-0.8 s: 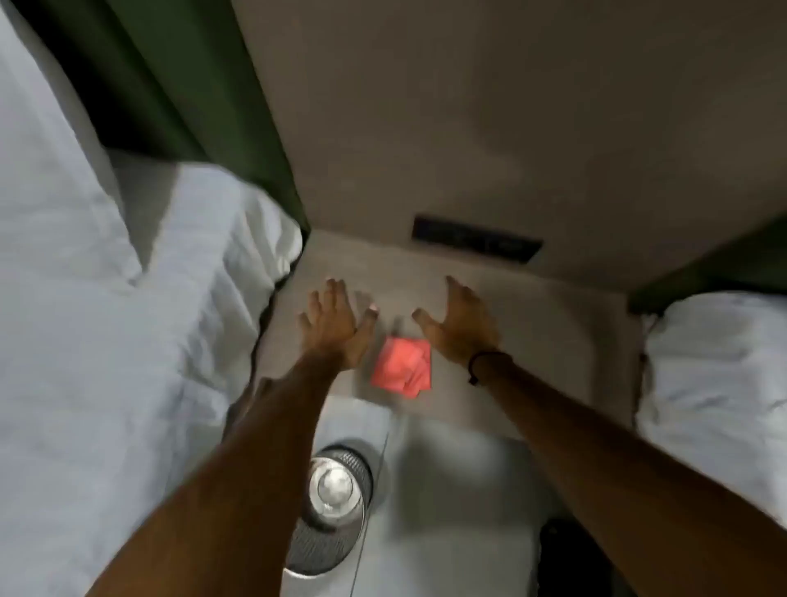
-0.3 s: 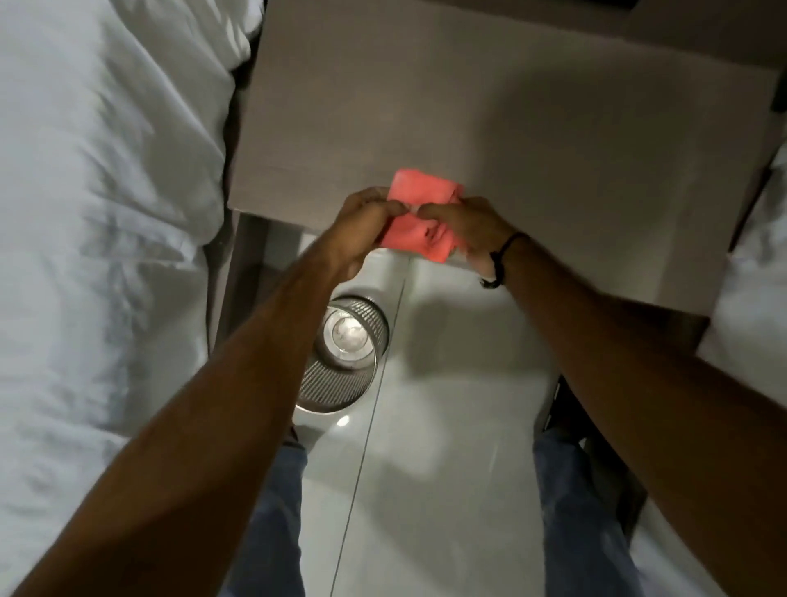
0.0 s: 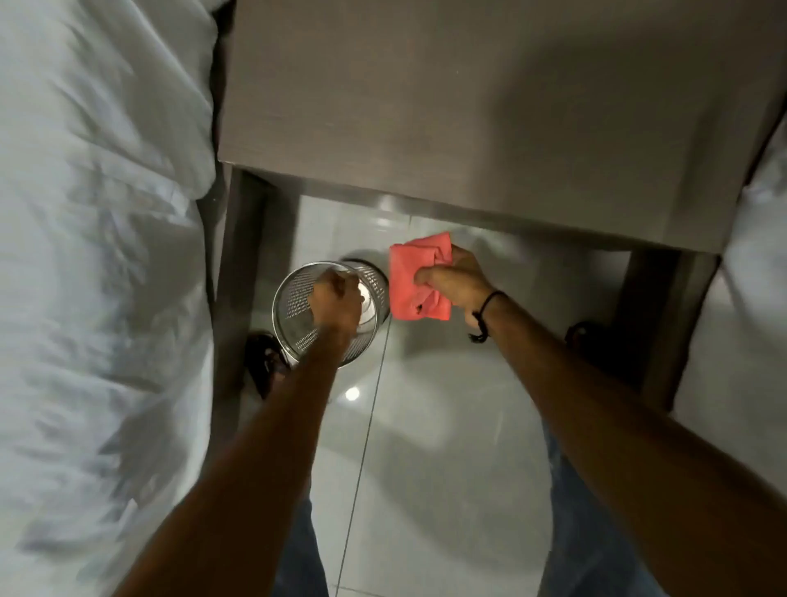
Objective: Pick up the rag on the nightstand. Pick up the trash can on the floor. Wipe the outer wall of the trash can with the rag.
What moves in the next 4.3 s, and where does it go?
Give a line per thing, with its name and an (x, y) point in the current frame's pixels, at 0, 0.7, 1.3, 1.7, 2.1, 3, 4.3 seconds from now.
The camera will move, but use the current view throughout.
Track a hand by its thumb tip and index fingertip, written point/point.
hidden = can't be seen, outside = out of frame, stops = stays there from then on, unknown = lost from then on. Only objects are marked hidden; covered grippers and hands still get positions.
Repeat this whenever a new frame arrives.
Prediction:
red rag: (419, 278) (379, 302) (344, 302) (350, 313) (355, 290) (331, 303) (329, 336)
perforated metal trash can: (328, 311) (367, 302) (382, 319) (390, 329) (375, 325) (357, 317) (342, 329)
left hand: (353, 278)/(364, 288) (333, 331)/(332, 300) (336, 314)/(353, 305) (304, 302)/(350, 302) (312, 293)/(355, 294) (297, 288)/(341, 288) (278, 295)/(338, 293)
right hand: (419, 284)/(415, 256) (378, 307)/(379, 288) (347, 311)/(342, 297) (355, 322)/(346, 302) (362, 302)/(355, 283) (337, 318)/(331, 291) (344, 350)/(329, 321)

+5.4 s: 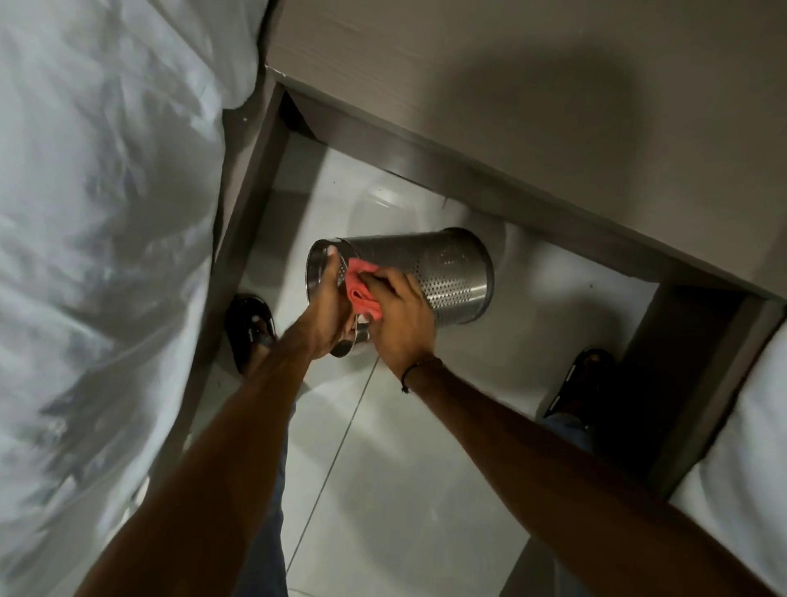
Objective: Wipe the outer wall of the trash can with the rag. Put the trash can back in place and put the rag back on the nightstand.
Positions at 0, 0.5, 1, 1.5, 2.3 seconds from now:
red rag: (363, 288) (356, 292) (414, 261) (479, 295) (536, 116)
perforated metal trash can: (400, 286) (399, 295) (397, 296) (400, 278) (384, 266)
left hand: (332, 249)/(382, 266) (320, 251)/(367, 266) (391, 308)/(402, 273) (435, 343)/(441, 315) (502, 139)/(503, 92)
right hand: (367, 312)/(361, 272) (361, 314)/(358, 277) (390, 262)/(416, 256) (461, 297)/(473, 299) (549, 123)/(555, 129)

